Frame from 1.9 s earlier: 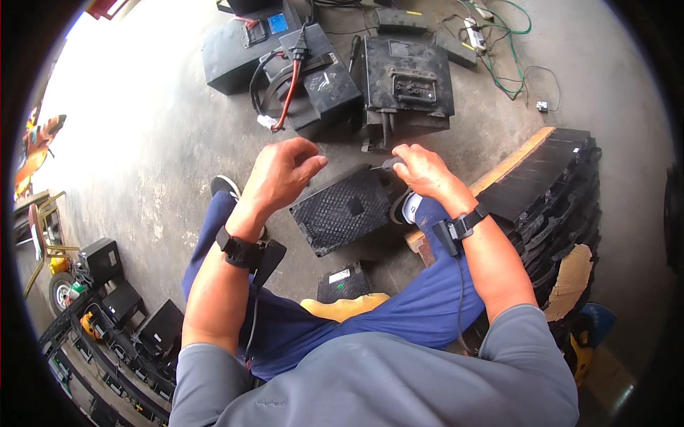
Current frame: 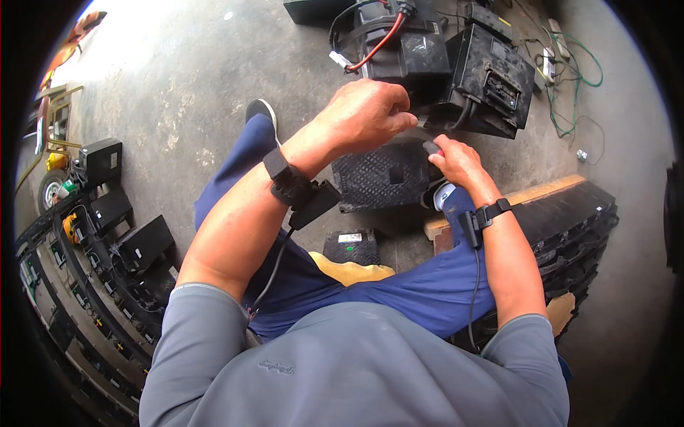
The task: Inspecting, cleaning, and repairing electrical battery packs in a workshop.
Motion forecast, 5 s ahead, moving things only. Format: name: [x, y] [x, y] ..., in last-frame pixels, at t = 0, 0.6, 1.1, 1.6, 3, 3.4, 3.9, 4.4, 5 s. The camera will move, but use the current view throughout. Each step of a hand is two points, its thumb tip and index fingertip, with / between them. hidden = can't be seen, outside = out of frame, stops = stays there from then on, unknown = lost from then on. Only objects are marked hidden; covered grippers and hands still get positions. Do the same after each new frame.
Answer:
left hand: [412, 120]/[401, 111] [412, 118]/[401, 108] [414, 118]/[401, 108] [414, 119]/[401, 110] [415, 117]/[403, 108] [414, 118]/[402, 109] [414, 116]/[401, 107] [345, 158]/[325, 168] [347, 188]/[328, 188]

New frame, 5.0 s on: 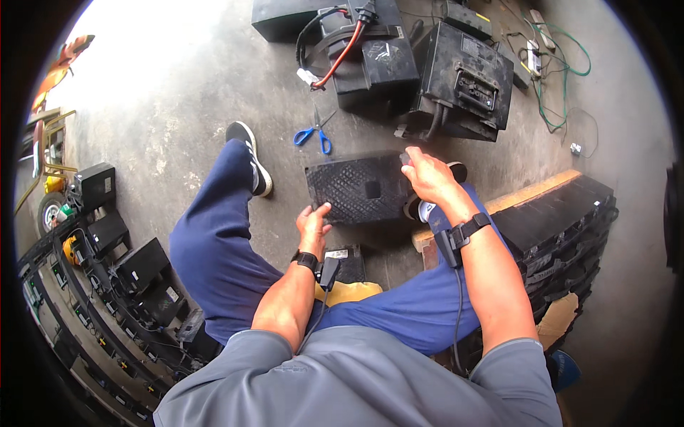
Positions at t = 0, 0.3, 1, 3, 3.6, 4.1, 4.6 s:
left hand: [328, 205]/[311, 206] [328, 188]/[302, 181] [367, 188]/[367, 162] [373, 167]/[373, 136] [374, 165]/[374, 133] [370, 168]/[372, 138] [369, 169]/[370, 137]
right hand: [406, 168]/[412, 154] [409, 171]/[415, 159] [410, 171]/[422, 164] [417, 178]/[419, 164] [412, 173]/[420, 160] [411, 176]/[417, 163] [413, 176]/[412, 166]

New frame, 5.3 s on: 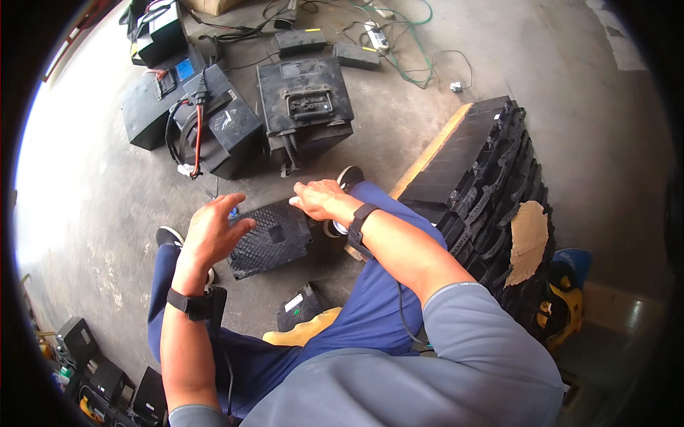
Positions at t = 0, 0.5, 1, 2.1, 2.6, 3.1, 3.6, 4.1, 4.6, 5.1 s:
left hand: [249, 224]/[240, 197] [250, 223]/[241, 195] [257, 219]/[246, 194] [265, 218]/[254, 192] [264, 212]/[252, 183] [260, 216]/[250, 189] [258, 213]/[247, 186] stops

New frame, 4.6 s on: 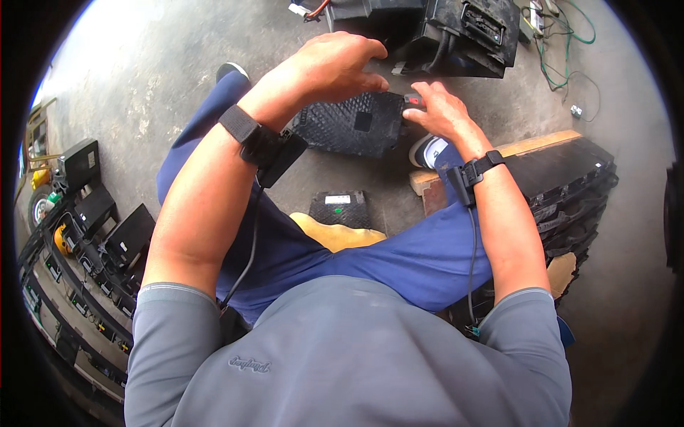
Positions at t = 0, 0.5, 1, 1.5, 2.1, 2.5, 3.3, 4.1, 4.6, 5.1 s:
black and red screwdriver: [414, 101] [414, 99] [414, 98] [415, 100] [414, 101] [415, 100] [414, 99] [414, 102] [416, 103] [431, 99]
right hand: [416, 111]/[416, 90] [419, 109]/[418, 91] [412, 108]/[416, 90] [419, 110]/[417, 91] [414, 107]/[416, 89] [413, 106]/[417, 88] [416, 107]/[417, 89] [420, 113]/[415, 93] [421, 112]/[421, 94] [438, 107]/[439, 90]

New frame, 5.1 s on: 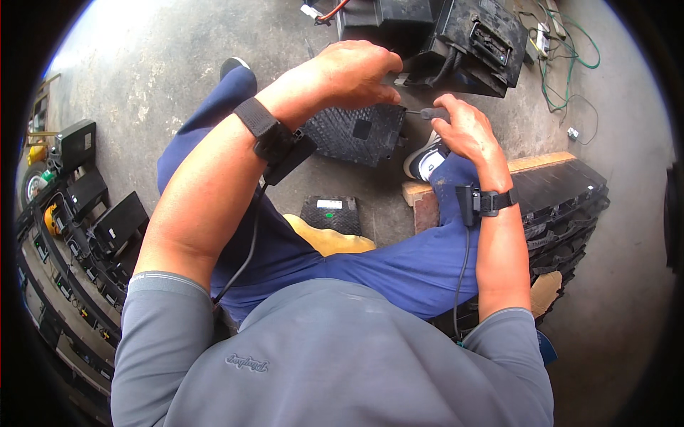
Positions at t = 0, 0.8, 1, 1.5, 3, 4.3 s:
black and red screwdriver: [432, 113] [414, 116] stops
right hand: [438, 121]/[441, 104] [418, 126]/[421, 108] [418, 125]/[423, 107] [420, 125]/[419, 109] [418, 129]/[418, 113] [416, 120]/[423, 107]

